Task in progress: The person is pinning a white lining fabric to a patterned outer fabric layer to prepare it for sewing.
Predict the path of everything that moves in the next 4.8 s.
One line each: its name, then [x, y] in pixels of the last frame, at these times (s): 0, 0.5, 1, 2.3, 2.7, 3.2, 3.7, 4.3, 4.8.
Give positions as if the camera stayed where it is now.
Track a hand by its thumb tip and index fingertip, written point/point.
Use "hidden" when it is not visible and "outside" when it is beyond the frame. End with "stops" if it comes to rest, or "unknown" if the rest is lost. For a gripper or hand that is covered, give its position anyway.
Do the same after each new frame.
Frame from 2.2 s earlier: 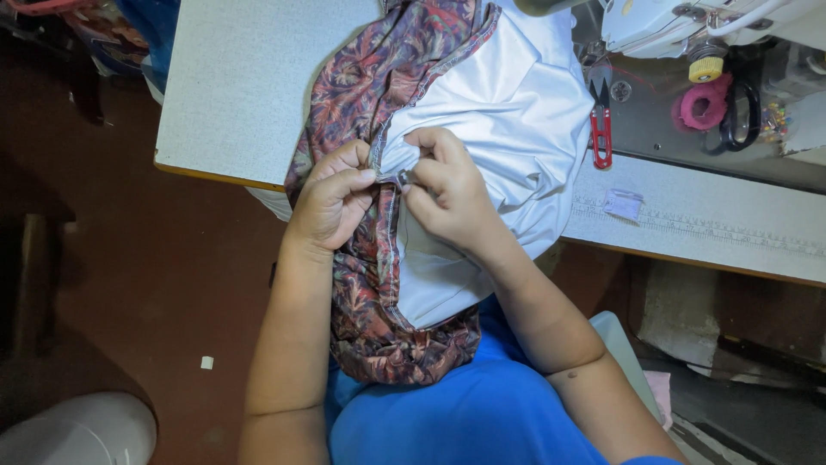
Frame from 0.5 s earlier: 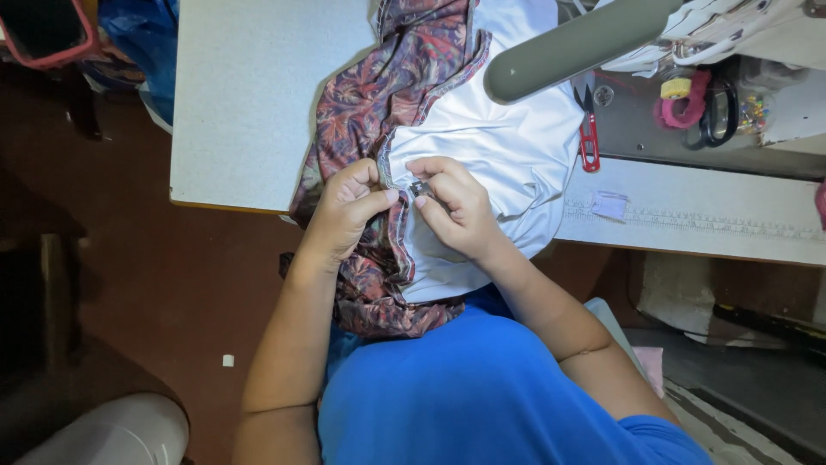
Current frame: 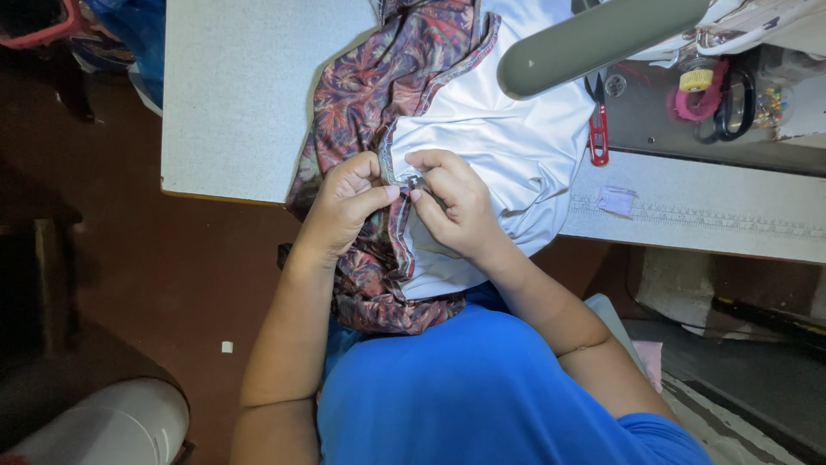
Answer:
metal razor blade: [414, 183] [417, 184] [425, 188] hidden hidden hidden [482, 156] [477, 161] [488, 176]
left hand: [401, 189]/[386, 189] [392, 190]/[387, 186] [385, 188]/[388, 181] [371, 75]/[361, 73] [411, 131]/[388, 81] [428, 233]/[402, 187] [449, 237]/[413, 178] [450, 236]/[410, 177] [291, 308]/[352, 189]
right hand: [412, 187]/[426, 200] [412, 192]/[428, 205] [418, 195]/[434, 204] [446, 261]/[461, 258] [483, 318]/[492, 315] [477, 285]/[480, 292] [479, 160]/[476, 178] [476, 163]/[481, 159] [650, 184]/[558, 124]

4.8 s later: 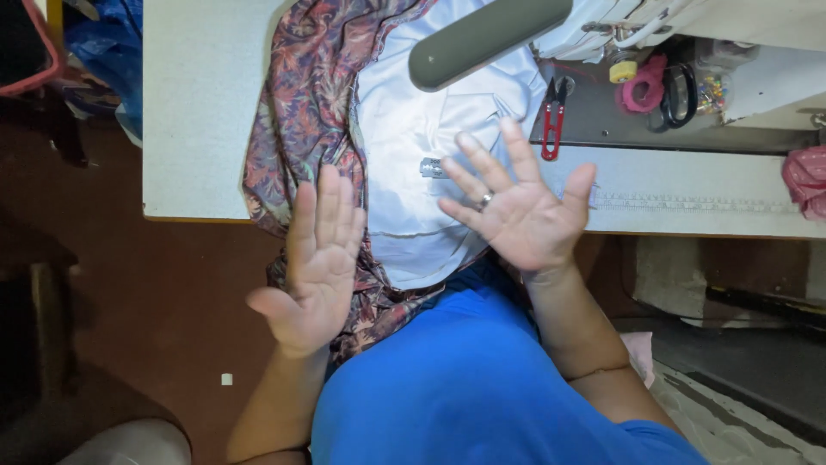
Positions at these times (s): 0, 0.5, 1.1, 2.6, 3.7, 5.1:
metal razor blade: [432, 168] [432, 168] [432, 168] [446, 148] [375, 168] [371, 170]
left hand: [250, 295]/[306, 186] [301, 236]/[378, 152] [334, 196]/[376, 195] [358, 160]/[348, 168] [354, 171]/[344, 171] [344, 177]/[341, 178]
right hand: [591, 166]/[504, 120] [387, 329]/[368, 218] [351, 320]/[346, 224] [457, 150]/[452, 160] [376, 172]/[392, 189] [372, 175]/[386, 191]

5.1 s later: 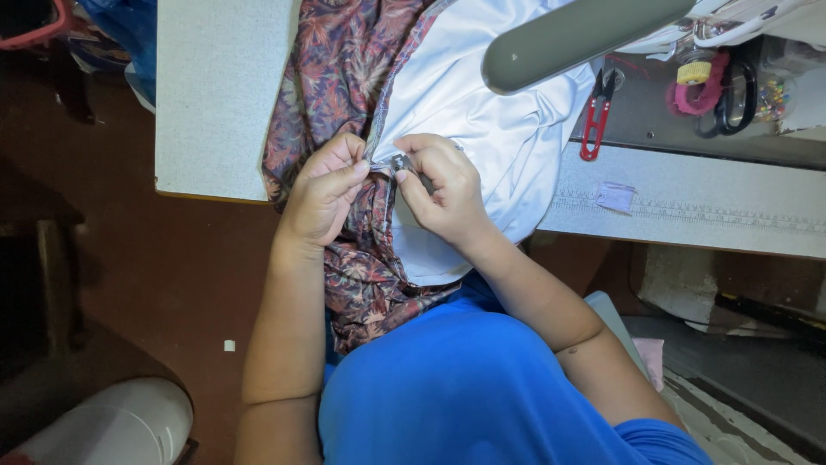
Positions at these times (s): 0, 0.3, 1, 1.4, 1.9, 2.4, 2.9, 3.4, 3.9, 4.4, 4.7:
metal razor blade: [400, 163] [399, 162] [436, 159] [405, 172] [392, 176] [402, 175] [394, 181] [433, 185] [395, 186] [386, 186] [388, 184]
left hand: [365, 164]/[362, 164] [366, 165]/[361, 165] [388, 168]/[374, 179] [378, 181]/[368, 189] [376, 184]/[365, 190] [368, 185]/[360, 189] [369, 188]/[362, 192] [386, 183]/[369, 194] [371, 193]/[362, 199] stops
right hand: [398, 165]/[411, 183] [395, 165]/[411, 182] [431, 169]/[425, 182] [400, 175]/[413, 187] [393, 178]/[407, 192] [401, 180]/[418, 193] [388, 183]/[404, 195] [426, 191]/[425, 201] [394, 188]/[409, 204] stops

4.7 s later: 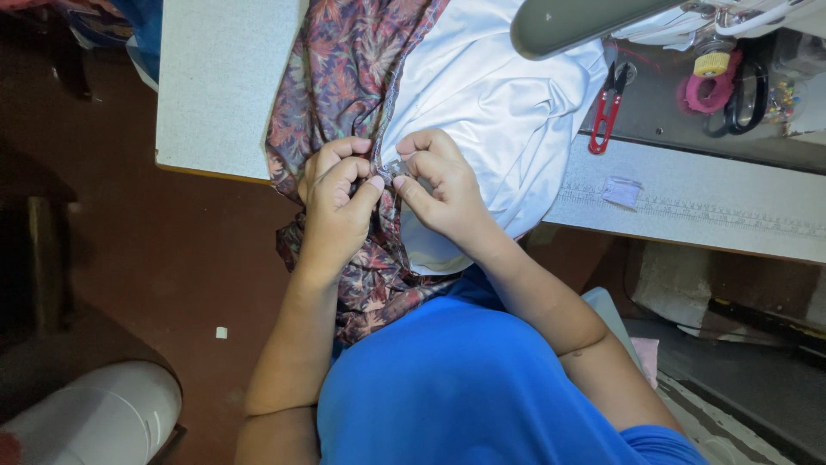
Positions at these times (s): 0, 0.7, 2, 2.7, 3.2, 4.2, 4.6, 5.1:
metal razor blade: [398, 169] [432, 169] [398, 177] [422, 197] [403, 196] [402, 197] [403, 196] [430, 194]
left hand: [379, 179]/[370, 189] [388, 181]/[373, 188] [379, 186]/[368, 193] [384, 202]/[380, 205] [384, 203]/[378, 204] [377, 206]/[380, 199] [377, 206]/[380, 199] [384, 206]/[379, 209]
right hand: [398, 175]/[418, 188] [429, 176]/[434, 194] [395, 183]/[415, 192] [417, 204]/[431, 216] [400, 201]/[419, 214] [402, 204]/[419, 212] [400, 202]/[417, 212] [426, 203]/[436, 212]

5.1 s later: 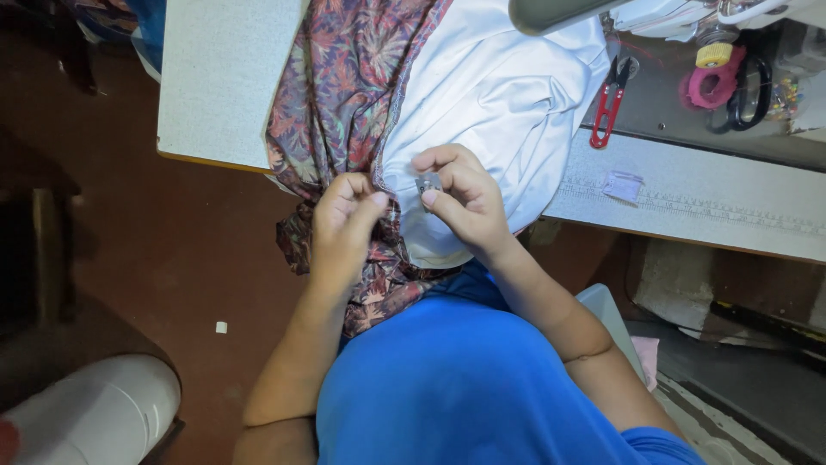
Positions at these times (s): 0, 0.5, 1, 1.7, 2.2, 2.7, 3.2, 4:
metal razor blade: [429, 183] [407, 193] [392, 194] [396, 197] [392, 202] [419, 201] [395, 197] [390, 198]
left hand: [382, 194]/[378, 197] [381, 197]/[377, 203] [379, 203]/[370, 203] [370, 204]/[363, 202] [371, 208]/[366, 207] [388, 205]/[380, 210] [374, 207]/[372, 208] [376, 212]/[372, 211]
right hand: [424, 192]/[434, 202] [405, 196]/[414, 209] [392, 197]/[408, 208] [395, 200]/[414, 213] [391, 205]/[406, 212] [419, 206]/[425, 221] [393, 201]/[408, 210] [389, 203]/[407, 211]

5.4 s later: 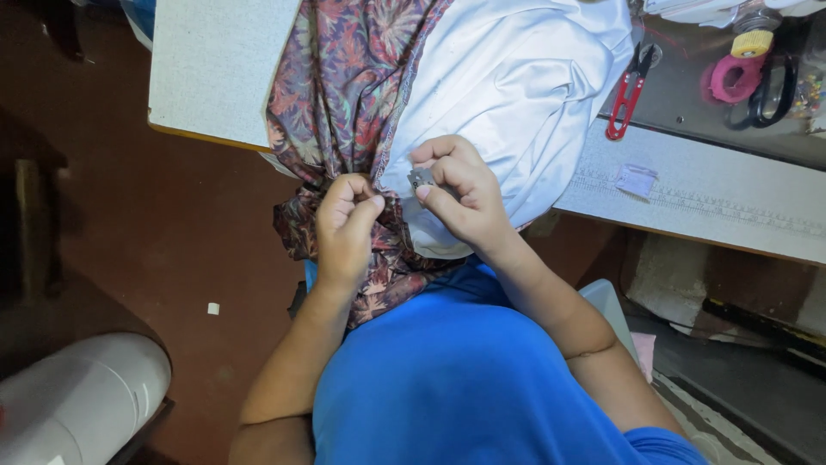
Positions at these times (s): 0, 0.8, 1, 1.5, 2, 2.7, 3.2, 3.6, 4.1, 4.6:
metal razor blade: [421, 178] [399, 192] [397, 193] [399, 195] [397, 194] [453, 159] [488, 145] [444, 151] [443, 142] [414, 158]
left hand: [378, 198]/[374, 200] [385, 200]/[376, 200] [385, 204]/[376, 202] [383, 206]/[374, 206] [381, 207]/[372, 204] [390, 182]/[385, 184] [407, 151]/[388, 160] [391, 155]/[382, 153] [398, 150]/[380, 156] [383, 172]/[369, 173]
right hand: [419, 186]/[430, 200] [397, 195]/[415, 204] [397, 197]/[413, 204] [399, 200]/[408, 204] [399, 201]/[414, 206] [443, 171]/[453, 182] [479, 155]/[473, 160] [435, 162]/[439, 171] [437, 149]/[445, 168] [412, 162]/[427, 175]

